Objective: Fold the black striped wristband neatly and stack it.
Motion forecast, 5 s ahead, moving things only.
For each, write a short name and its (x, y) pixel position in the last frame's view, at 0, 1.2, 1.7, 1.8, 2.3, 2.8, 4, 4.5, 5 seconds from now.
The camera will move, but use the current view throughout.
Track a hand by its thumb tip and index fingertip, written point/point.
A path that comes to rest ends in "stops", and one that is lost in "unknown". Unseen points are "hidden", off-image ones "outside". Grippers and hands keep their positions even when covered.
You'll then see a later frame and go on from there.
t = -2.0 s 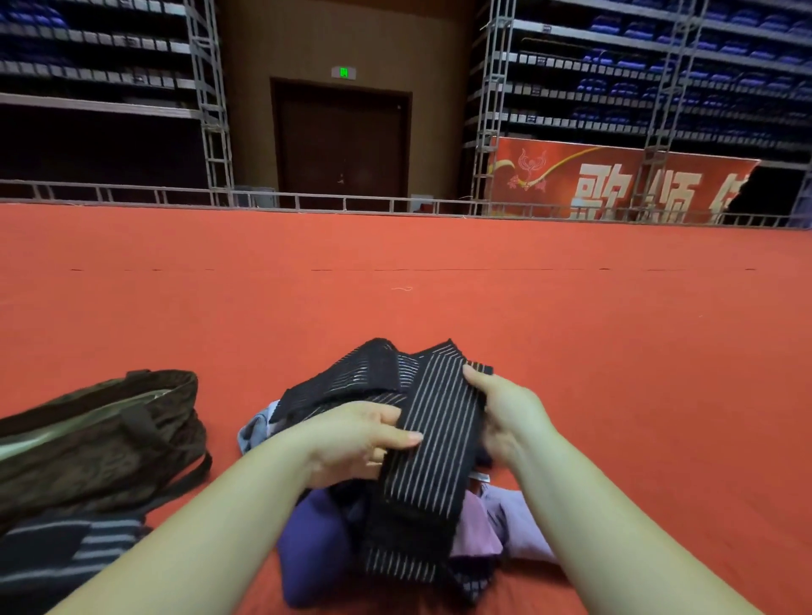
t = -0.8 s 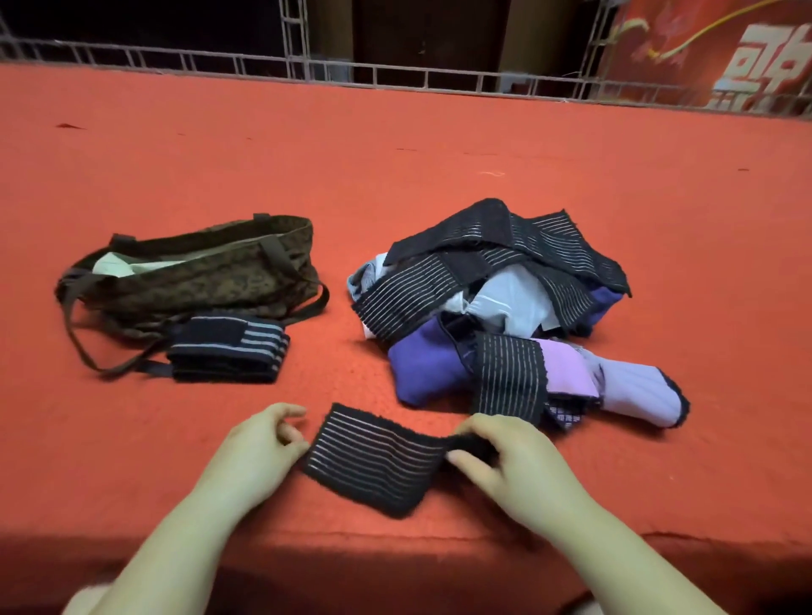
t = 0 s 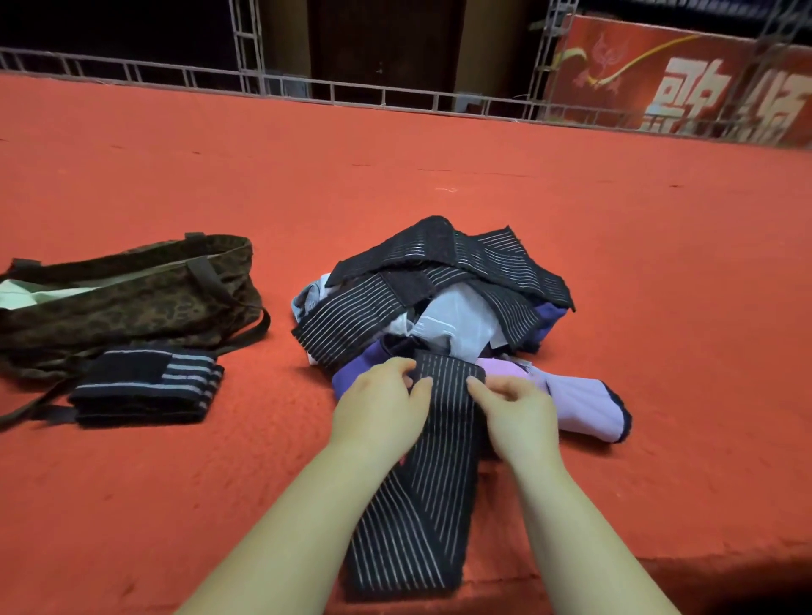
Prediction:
black striped wristband: (431, 488) (402, 469) (378, 485) (370, 490) (383, 524) (406, 535) (305, 515) (299, 517) (318, 520)
left hand: (425, 367)/(412, 347) (364, 407)/(383, 395) (333, 381)/(341, 386) (297, 372)/(305, 375) (195, 490)/(176, 503) (412, 563)/(404, 524) (258, 507)/(254, 520) (224, 514)/(227, 472) (216, 520)/(222, 483)
right hand: (467, 380)/(470, 388) (439, 379)/(427, 374) unknown

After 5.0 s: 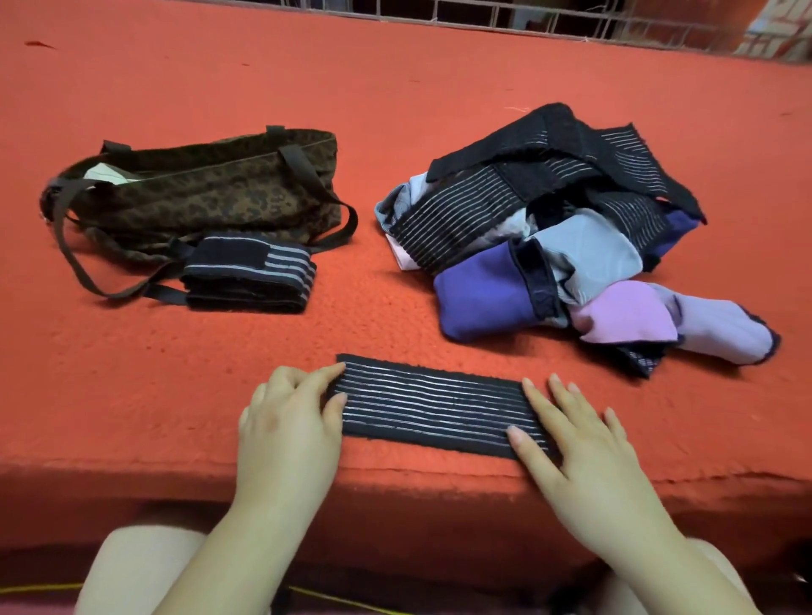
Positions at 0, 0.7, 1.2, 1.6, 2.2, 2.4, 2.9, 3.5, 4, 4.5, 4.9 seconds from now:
black striped wristband: (441, 408) (418, 384) (380, 398) (374, 397) (343, 376) (276, 345) (231, 330) (237, 335) (217, 319) stops
left hand: (336, 401)/(339, 367) (397, 347)/(402, 398) (341, 382)/(328, 382) (352, 407)/(323, 351) (312, 364)/(319, 353) (245, 334)/(245, 315) (201, 324)/(185, 303) (200, 324)/(205, 319) (388, 259)/(373, 245) (529, 154)/(528, 128) (539, 146)/(549, 106)
right hand: (525, 436)/(522, 366) (414, 469)/(401, 381) (404, 401)/(424, 349) (396, 418)/(415, 382) (370, 385)/(376, 378) (302, 351)/(317, 346) (248, 343)/(274, 303) (249, 369)/(258, 322) (484, 255)/(475, 228) (618, 165)/(621, 142) (583, 149)/(601, 110)

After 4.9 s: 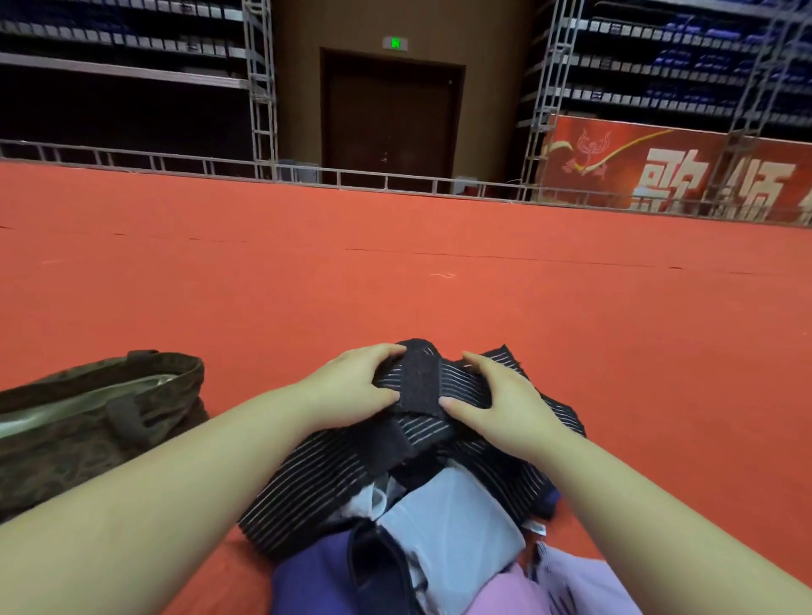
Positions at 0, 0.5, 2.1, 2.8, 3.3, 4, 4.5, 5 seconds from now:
black striped wristband: (421, 380) (413, 402) outside outside outside outside outside outside
pale pink fabric sleeve: (186, 568) (186, 568) (186, 568) (196, 517) (189, 510) (194, 520) stops
left hand: (397, 391)/(410, 343) (387, 392)/(395, 378) outside (184, 535)/(172, 515) (165, 488)/(152, 490) outside outside outside
right hand: (440, 396)/(461, 346) (433, 408)/(458, 396) outside/(245, 546) outside outside outside outside outside

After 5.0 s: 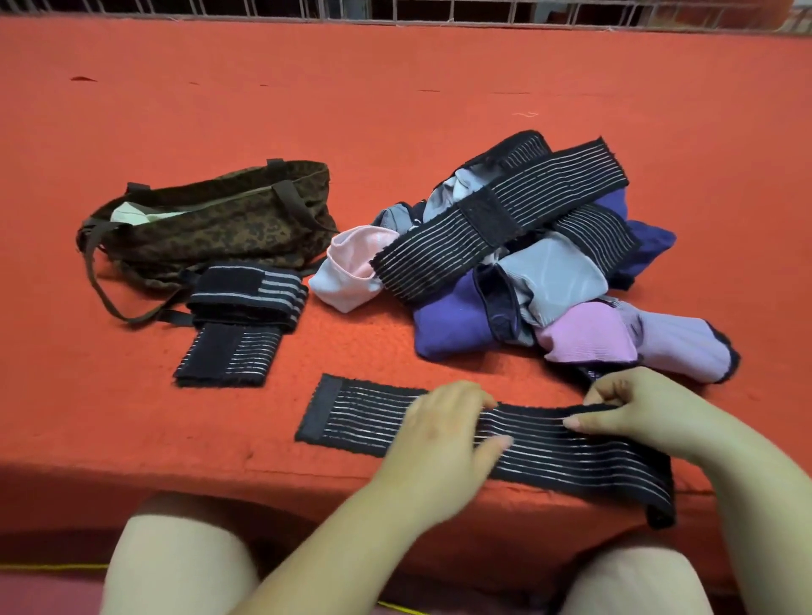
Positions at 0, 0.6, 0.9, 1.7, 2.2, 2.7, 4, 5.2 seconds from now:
black striped wristband: (501, 441) (518, 442) (476, 425) (383, 406) (373, 417) (412, 429) (345, 411) (210, 342)
left hand: (504, 433)/(486, 408) (599, 445)/(578, 429) (526, 416)/(533, 411) (322, 396)/(313, 412) (316, 405)/(324, 383) (376, 409)/(381, 398) (320, 405)/(311, 397) (187, 340)/(174, 333)
right hand: (558, 425)/(590, 429) (642, 417)/(668, 419) (530, 432)/(526, 373) (360, 457)/(355, 377) (368, 458)/(367, 391) (491, 457)/(499, 422) (374, 401)/(388, 363) (244, 337)/(265, 310)

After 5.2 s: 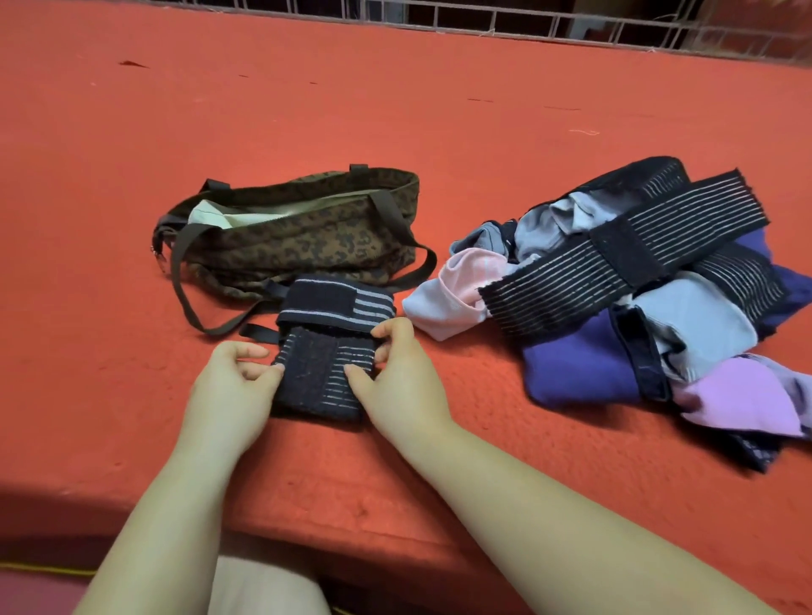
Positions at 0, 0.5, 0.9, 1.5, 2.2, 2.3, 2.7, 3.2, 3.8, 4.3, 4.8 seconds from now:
black striped wristband: (624, 252) (624, 252) (624, 252) (629, 252) (707, 239) (723, 283) (637, 478) (674, 490) (661, 494) stops
light gray fabric sleeve: hidden hidden hidden hidden hidden hidden (582, 363) (582, 363) (496, 199) (527, 262) (527, 262)
left hand: (280, 363)/(266, 354) (281, 384)/(290, 362) (421, 356)/(423, 335) (603, 250)/(599, 210) (614, 220)/(624, 233) (615, 256)/(615, 272) (569, 453)/(552, 448) (552, 406)/(518, 355) (487, 198)/(480, 208) (520, 206)/(501, 193) (530, 464)/(496, 445)
right hand: (348, 366)/(369, 335) (341, 420)/(337, 379) (464, 342)/(452, 325) (607, 241)/(606, 219) outside outside (659, 423)/(669, 402) (537, 453)/(542, 444) (579, 458)/(580, 471) (574, 451)/(574, 464) (582, 458)/(584, 479)

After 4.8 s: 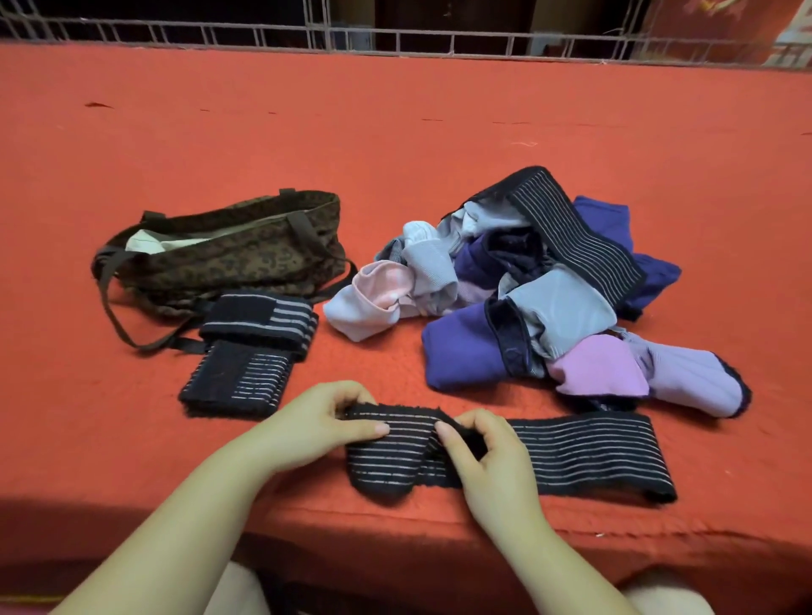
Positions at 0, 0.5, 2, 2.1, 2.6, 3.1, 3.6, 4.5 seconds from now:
black striped wristband: (514, 453) (482, 453) (478, 464) (480, 464) (512, 469) (495, 466) (456, 445) (376, 441)
left hand: (394, 434)/(377, 423) (333, 402)/(333, 370) (445, 489)/(432, 463) (447, 488)/(433, 460) (451, 486)/(433, 457) (630, 456)/(628, 448) (417, 409)/(439, 397) (323, 427)/(330, 399)
right hand: (442, 426)/(450, 445) (440, 434)/(460, 435) (546, 456)/(559, 444) (533, 459)/(546, 456) (648, 485)/(690, 491) (619, 453)/(590, 434) (465, 510)/(473, 391) (366, 488)/(375, 411)

